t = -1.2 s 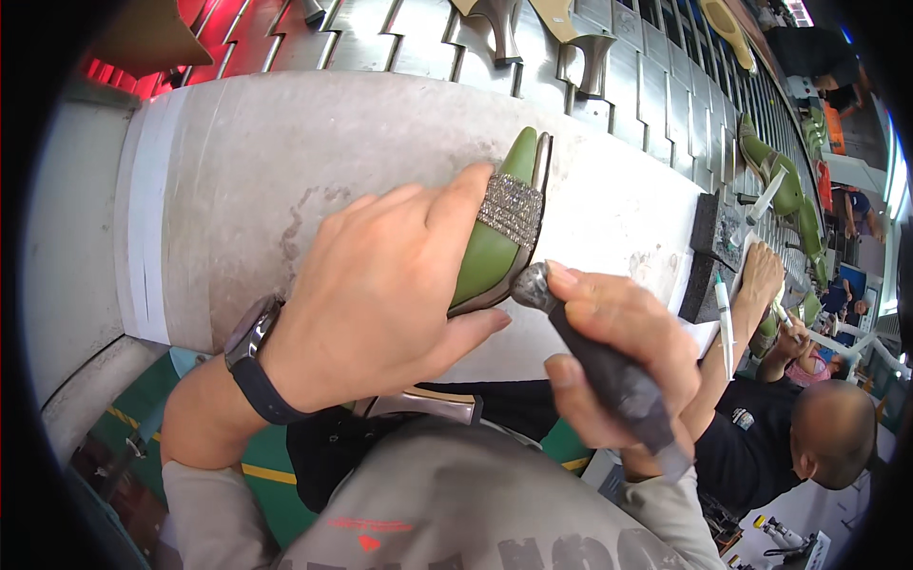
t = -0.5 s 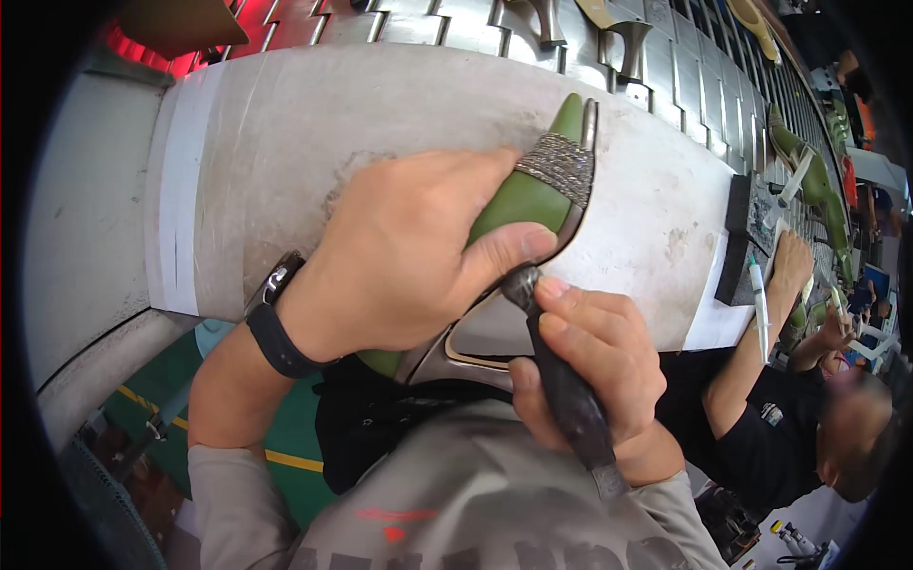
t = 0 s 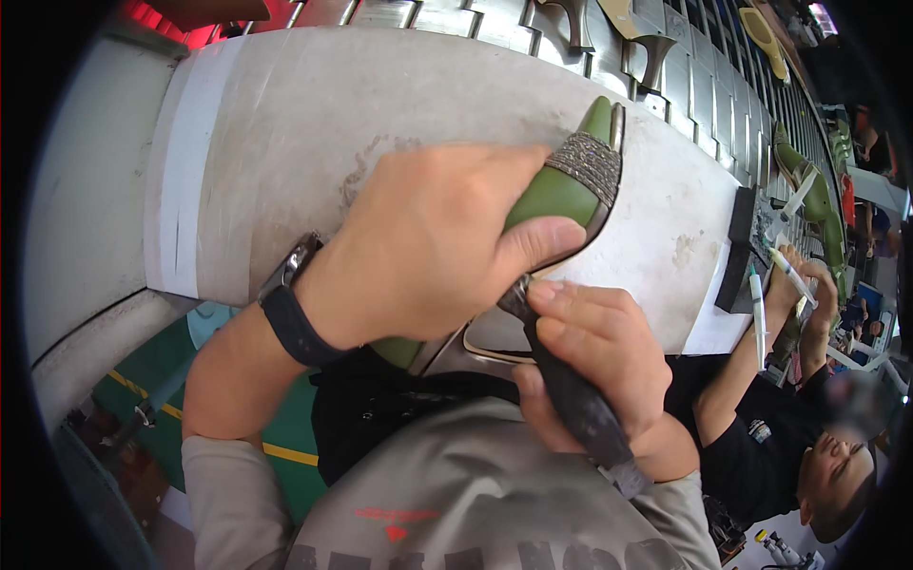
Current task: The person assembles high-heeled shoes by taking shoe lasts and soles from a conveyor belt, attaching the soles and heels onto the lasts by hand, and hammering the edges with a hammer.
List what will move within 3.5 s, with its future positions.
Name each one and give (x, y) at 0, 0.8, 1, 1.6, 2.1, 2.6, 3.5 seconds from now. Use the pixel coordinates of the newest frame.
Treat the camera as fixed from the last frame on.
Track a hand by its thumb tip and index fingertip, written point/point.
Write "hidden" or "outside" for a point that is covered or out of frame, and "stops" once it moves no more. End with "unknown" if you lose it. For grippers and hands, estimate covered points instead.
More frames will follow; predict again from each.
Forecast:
green shoe last with silver high-heeled shoe and rhinestone strap: (514, 242) (493, 246) (505, 237) (509, 223) (620, 330) (470, 458) (380, 259)
dark metal cobbler's hammer: (573, 392) (676, 342) (730, 327) (716, 157) (775, 376) outside (625, 358)
left hand: (560, 233)/(542, 153) (549, 240)/(541, 125) (566, 256)/(569, 111) (539, 253)/(551, 107) (644, 373)/(803, 131) (567, 433)/(728, 441) (472, 349)/(410, 316)
right hand: (519, 354)/(547, 320) (628, 322)/(640, 263) (697, 305)/(712, 255) (664, 113)/(650, 99) (785, 355)/(773, 288) outside/(760, 512) (581, 373)/(561, 301)

